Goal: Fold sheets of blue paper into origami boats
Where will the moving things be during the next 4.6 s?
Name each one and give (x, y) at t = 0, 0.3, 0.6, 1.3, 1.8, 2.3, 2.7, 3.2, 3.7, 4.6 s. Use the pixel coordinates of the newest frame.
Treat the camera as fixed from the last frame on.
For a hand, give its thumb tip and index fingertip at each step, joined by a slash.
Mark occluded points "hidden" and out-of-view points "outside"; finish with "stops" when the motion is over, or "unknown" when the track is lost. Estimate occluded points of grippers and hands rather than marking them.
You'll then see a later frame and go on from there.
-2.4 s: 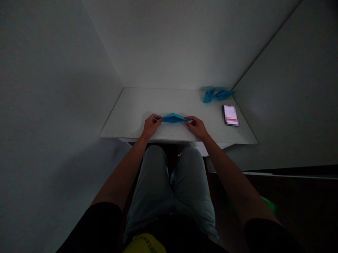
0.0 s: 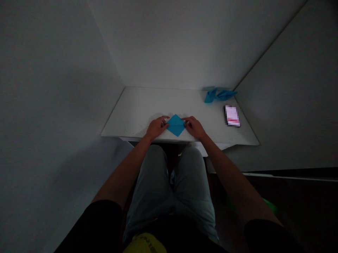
blue origami paper boat: (176, 125) (175, 125) (176, 126) (176, 126) (176, 125) (179, 132) (180, 121) (181, 120) (180, 123) (181, 120)
left hand: (168, 124)/(170, 118) (168, 124)/(172, 118) (169, 128)/(171, 125) (172, 130)/(173, 128) (168, 125)/(174, 122) (173, 142)/(178, 130) (178, 124)/(176, 124) (174, 121)/(175, 118) (177, 125)/(175, 119) (176, 124)/(174, 124)
right hand: (185, 124)/(181, 120) (183, 126)/(178, 121) (183, 127)/(180, 125) (182, 129)/(180, 126) (184, 125)/(178, 122) (185, 121)/(181, 118) (191, 117)/(185, 123) (189, 119)/(188, 119) (186, 122)/(186, 120) (182, 125)/(183, 126)

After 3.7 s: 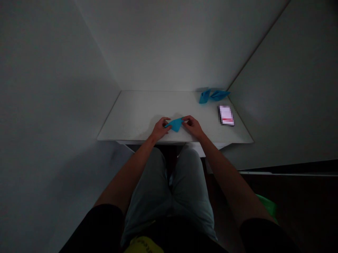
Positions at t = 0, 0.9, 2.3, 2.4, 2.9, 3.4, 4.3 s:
left hand: (172, 126)/(170, 121) (172, 125)/(170, 125) (170, 127)/(174, 122) (172, 127)/(174, 123) (174, 125)/(173, 124) (173, 121)/(172, 125) (170, 118)/(169, 122)
right hand: (182, 123)/(182, 121) (178, 126)/(179, 127) (183, 122)/(179, 122) (183, 122)/(180, 122) (179, 124)/(179, 128) (180, 123)/(180, 126) (182, 120)/(183, 123)

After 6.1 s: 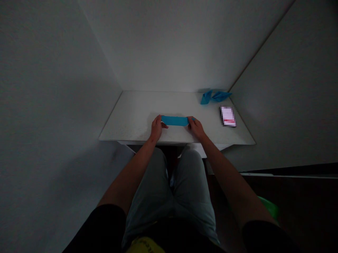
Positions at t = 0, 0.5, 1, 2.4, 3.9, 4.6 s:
blue origami paper boat: (176, 121) (177, 122) (177, 121) (213, 107) stops
blue origami paper boat: (206, 98) (206, 98) (206, 98) (206, 98) (206, 96) (174, 96)
left hand: (160, 113)/(164, 118) (159, 113)/(164, 118) (165, 116)/(166, 119) (169, 119)/(169, 122) (170, 121)/(169, 125) (164, 117)/(166, 119)
right hand: (188, 117)/(185, 121) (192, 115)/(184, 118) (186, 120)/(185, 118) (211, 116)/(207, 115) (200, 105)/(202, 103) (168, 104)/(165, 98)

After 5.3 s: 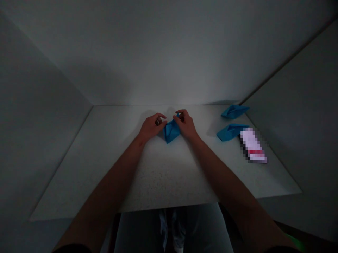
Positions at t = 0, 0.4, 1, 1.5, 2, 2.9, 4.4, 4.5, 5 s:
blue origami paper boat: (172, 130) (177, 139) (169, 134) (161, 137) (168, 132) (170, 130) (167, 130) stops
left hand: (166, 122)/(166, 119) (173, 127)/(172, 119) (168, 120)/(169, 121) (170, 126)/(172, 125) (172, 118)/(166, 121) (171, 117)/(170, 113) (172, 116)/(167, 116) (173, 119)/(168, 116) (171, 116)/(166, 116)
right hand: (173, 116)/(176, 113) (172, 119)/(170, 115) (170, 122)/(170, 115) (171, 116)/(170, 113) (169, 119)/(171, 112) (171, 117)/(171, 112) (171, 119)/(174, 120) (172, 118)/(176, 119) (169, 121)/(173, 117)

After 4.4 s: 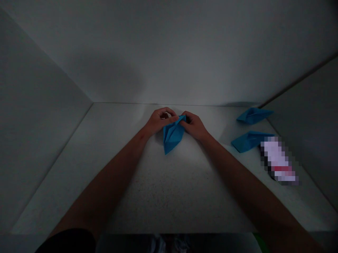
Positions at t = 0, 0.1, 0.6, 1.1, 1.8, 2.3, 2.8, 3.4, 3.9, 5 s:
blue origami paper boat: (173, 135) (174, 134) (173, 133) (174, 124) (179, 119) (176, 117) (174, 117) (176, 123) (179, 132) (178, 124)
left hand: (179, 118)/(174, 117) (180, 121)/(174, 117) (178, 117)/(172, 118) (166, 105)/(162, 112) (176, 116)/(173, 115) (174, 108)/(169, 113) (165, 104)/(163, 112) (170, 109)/(168, 115) (180, 121)/(175, 122) (166, 105)/(165, 108)
right hand: (178, 121)/(181, 122) (179, 120)/(183, 121) (175, 123)/(180, 118) (179, 121)/(178, 113) (185, 111)/(185, 107) (176, 124)/(181, 105) (181, 116)/(181, 108) (178, 116)/(178, 115) (176, 119)/(178, 118) (206, 100)/(201, 111)

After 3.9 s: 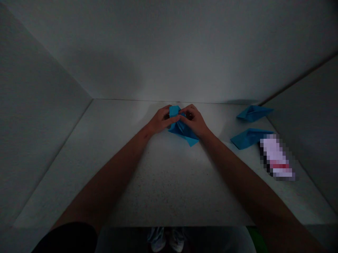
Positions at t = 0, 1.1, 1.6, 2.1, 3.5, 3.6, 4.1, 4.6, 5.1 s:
blue origami paper boat: (248, 138) (248, 138) (248, 138) (248, 138) (248, 138) (248, 138) (250, 144) (192, 104) (177, 119)
blue origami paper boat: (181, 128) (179, 121) (182, 111) (168, 123) (90, 158) stops
left hand: (181, 118)/(175, 119) (166, 102)/(166, 105) (159, 94)/(164, 99) (140, 103)/(134, 104) (171, 135)/(169, 121) (230, 132)/(222, 123) (244, 137)/(239, 134) (190, 109)/(187, 101) (171, 120)/(173, 108)
right hand: (177, 116)/(179, 115) (207, 98)/(201, 109) (210, 100)/(203, 106) (208, 98)/(203, 110) (199, 96)/(193, 111) (198, 98)/(196, 110) (197, 96)/(191, 111) unknown

